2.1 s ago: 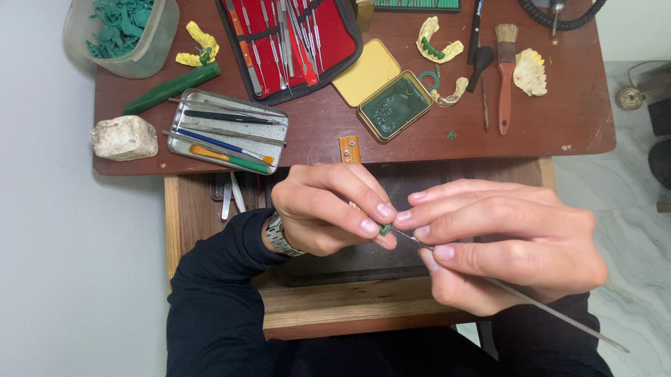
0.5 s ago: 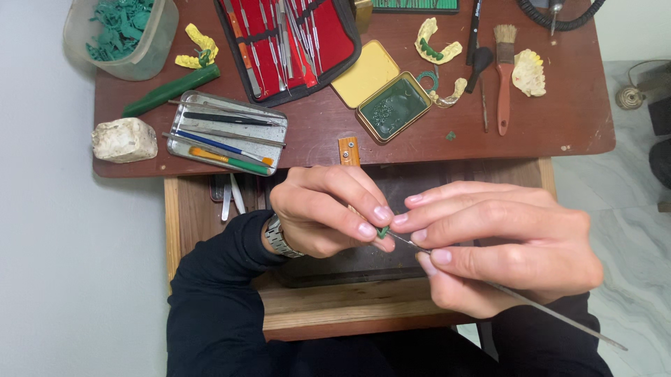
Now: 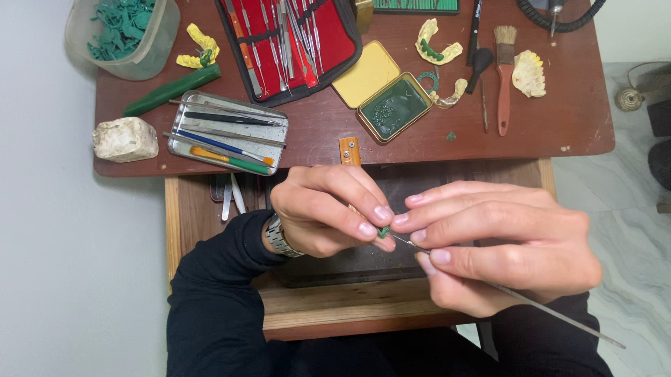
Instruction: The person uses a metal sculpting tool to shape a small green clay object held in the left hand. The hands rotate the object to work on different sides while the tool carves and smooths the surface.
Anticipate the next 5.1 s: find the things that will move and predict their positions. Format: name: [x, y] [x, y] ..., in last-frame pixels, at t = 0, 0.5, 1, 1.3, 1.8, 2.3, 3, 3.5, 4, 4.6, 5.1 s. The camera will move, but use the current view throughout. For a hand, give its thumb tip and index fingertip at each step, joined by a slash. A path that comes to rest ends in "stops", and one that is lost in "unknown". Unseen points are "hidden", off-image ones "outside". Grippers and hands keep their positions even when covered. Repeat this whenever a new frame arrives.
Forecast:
small green clay piece: [384, 231] [384, 232] [383, 232] [383, 234] [383, 232] [383, 234] [384, 228] [384, 225] [389, 219] [386, 224] [386, 226]
left hand: [386, 246]/[371, 233] [389, 249]/[371, 234] [388, 248]/[371, 233] [389, 249]/[371, 234] [389, 249]/[371, 234] [389, 250]/[371, 236] [389, 247]/[369, 233] [395, 242]/[375, 219] [392, 239]/[375, 221] [391, 245]/[373, 225] [394, 248]/[374, 228]
right hand: [421, 240]/[433, 260] [421, 242]/[437, 258] [421, 244]/[436, 257] [424, 240]/[433, 260] [419, 242]/[434, 258] [420, 242]/[435, 258] [427, 244]/[444, 255] [425, 246]/[437, 262] [433, 239]/[449, 250] stops

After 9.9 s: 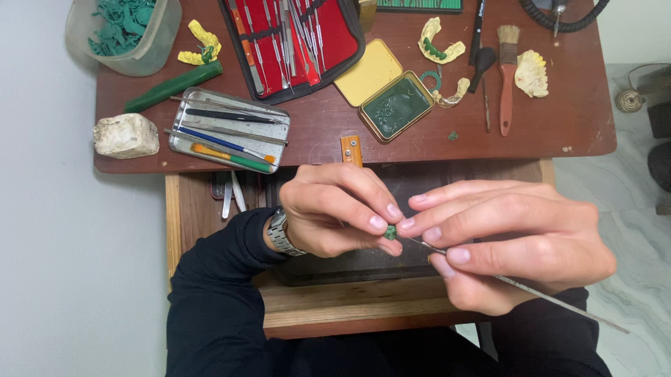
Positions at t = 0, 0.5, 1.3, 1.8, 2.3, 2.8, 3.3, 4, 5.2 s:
right hand: [432, 251]/[455, 256] [429, 243]/[450, 253] [425, 239]/[439, 253] [425, 247]/[439, 254] [426, 242]/[438, 253] [429, 238]/[443, 252] [424, 242]/[446, 249] [423, 250]/[444, 247] [427, 250]/[444, 250]

